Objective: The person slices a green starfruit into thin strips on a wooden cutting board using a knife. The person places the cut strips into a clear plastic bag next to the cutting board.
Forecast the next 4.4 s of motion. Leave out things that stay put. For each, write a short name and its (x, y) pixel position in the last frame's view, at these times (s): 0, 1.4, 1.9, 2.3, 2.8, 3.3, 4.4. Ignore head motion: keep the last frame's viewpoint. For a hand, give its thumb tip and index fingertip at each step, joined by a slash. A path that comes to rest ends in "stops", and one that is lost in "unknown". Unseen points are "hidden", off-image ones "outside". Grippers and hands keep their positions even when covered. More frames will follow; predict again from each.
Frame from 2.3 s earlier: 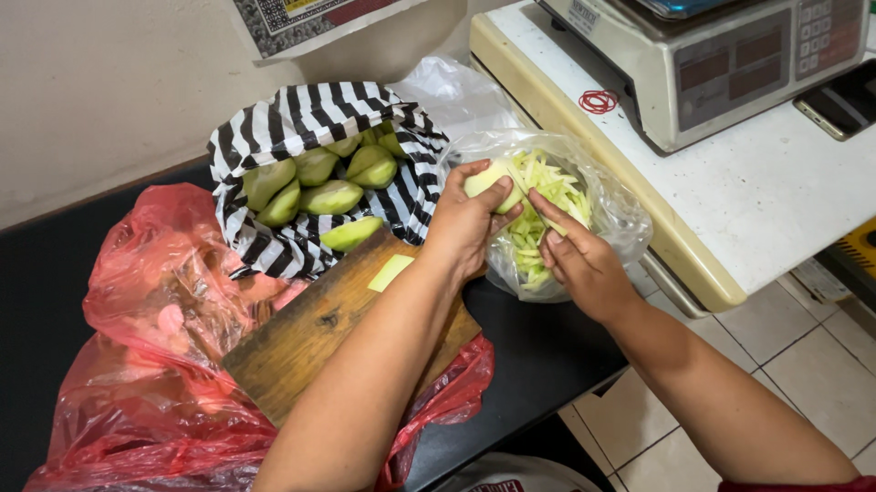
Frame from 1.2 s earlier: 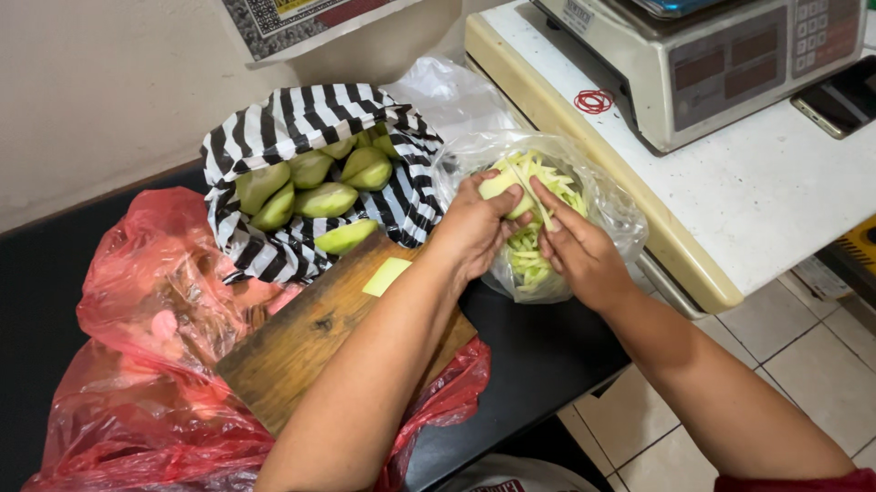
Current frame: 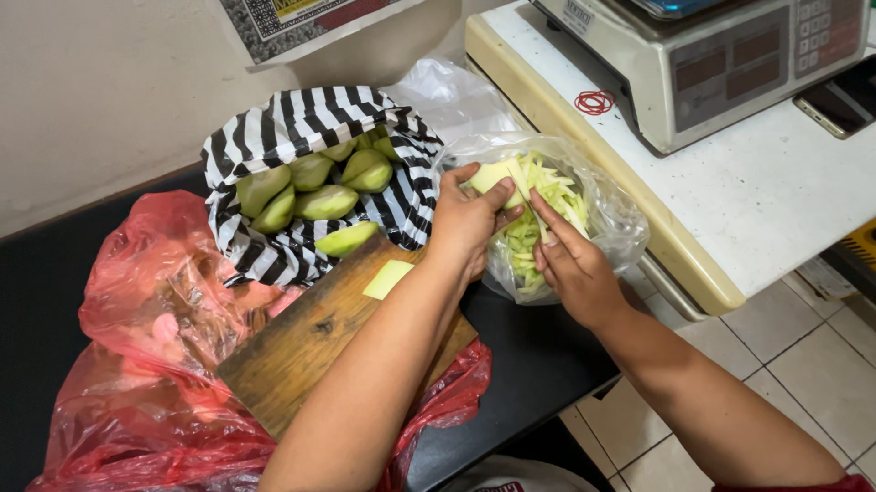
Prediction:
small paring knife: (537, 219) (537, 217) (536, 207) (531, 179) (534, 214) (536, 210) (539, 205)
pale green fruit slices: (498, 182) (499, 176) (511, 187) (532, 211) (493, 174) (507, 185) (489, 173)
left hand: (508, 183)/(479, 166) (502, 181)/(479, 156) (513, 193)/(503, 174) (532, 219)/(530, 199) (500, 183)/(475, 155) (510, 195)/(498, 172) (501, 180)/(487, 163)
right hand: (546, 239)/(536, 197) (543, 234)/(528, 193) (543, 224)/(535, 179) (543, 204)/(531, 174) (541, 230)/(524, 193) (541, 225)/(527, 185) (548, 216)/(534, 182)

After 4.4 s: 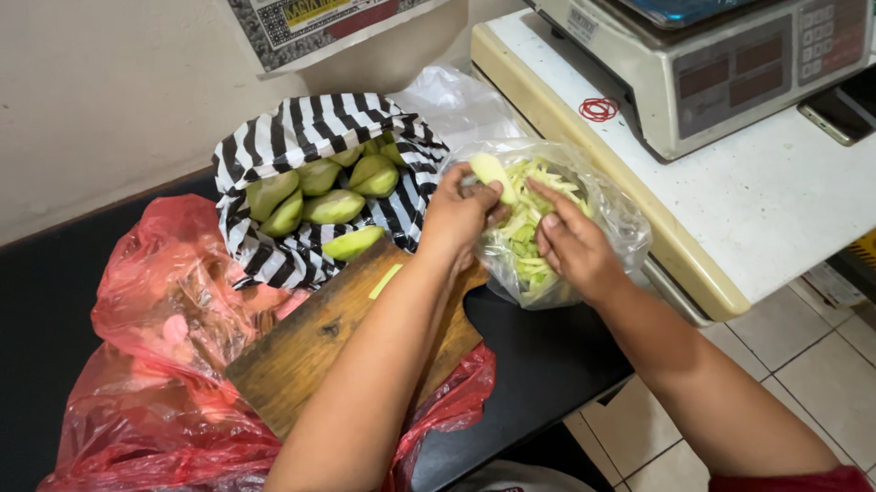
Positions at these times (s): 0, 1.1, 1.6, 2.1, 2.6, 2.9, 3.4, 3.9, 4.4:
small paring knife: (539, 206) (546, 188) (533, 217) (527, 212) (534, 181) (531, 213) (535, 203) (530, 211) (530, 209)
pale green fruit slices: (490, 175) (541, 213) (483, 169) (493, 177) (534, 202) (494, 176) (515, 191) (497, 181) (499, 179)
left hand: (501, 182)/(488, 166) (541, 220)/(536, 194) (490, 179)/(469, 154) (498, 186)/(480, 162) (533, 208)/(526, 184) (497, 181)/(480, 158) (514, 195)/(507, 173) (501, 187)/(488, 165) (503, 188)/(490, 164)
right hand: (548, 217)/(534, 184) (553, 215)/(538, 172) (542, 241)/(522, 200) (537, 239)/(522, 194) (548, 207)/(538, 166) (544, 220)/(522, 191) stops

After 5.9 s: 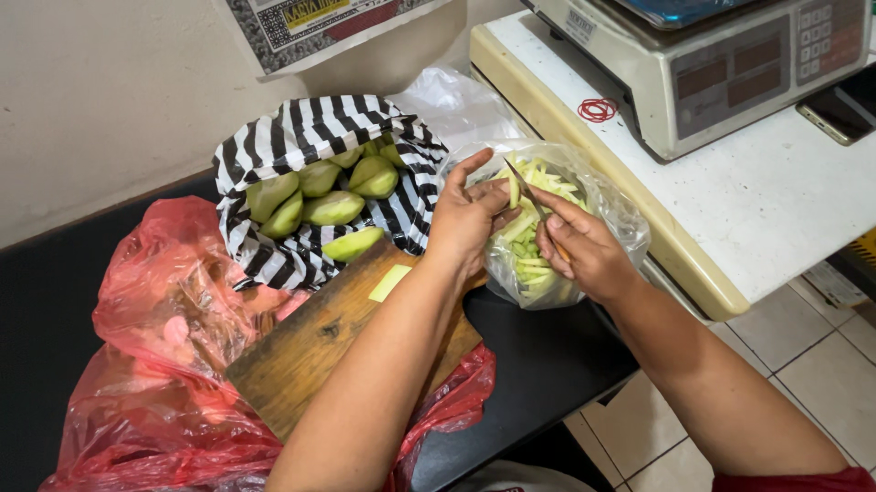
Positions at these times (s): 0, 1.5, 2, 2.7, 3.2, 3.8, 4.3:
small paring knife: (537, 206) (512, 220) (550, 179) (545, 222) (538, 217) (531, 226) (539, 205)
pale green fruit slices: (391, 283) (413, 313) (444, 241) (495, 201) (503, 211) (489, 203) (516, 221)
left hand: (505, 191)/(488, 158) (398, 321)/(404, 267) (450, 237)/(435, 216) (508, 188)/(499, 175) (507, 203)/(512, 183) (490, 194)/(493, 174) (516, 211)/(526, 196)
right hand: (553, 218)/(528, 189) (519, 249)/(508, 215) (559, 194)/(540, 170) (552, 238)/(536, 198) (548, 230)/(532, 191) (545, 244)/(526, 207) (545, 227)/(532, 182)

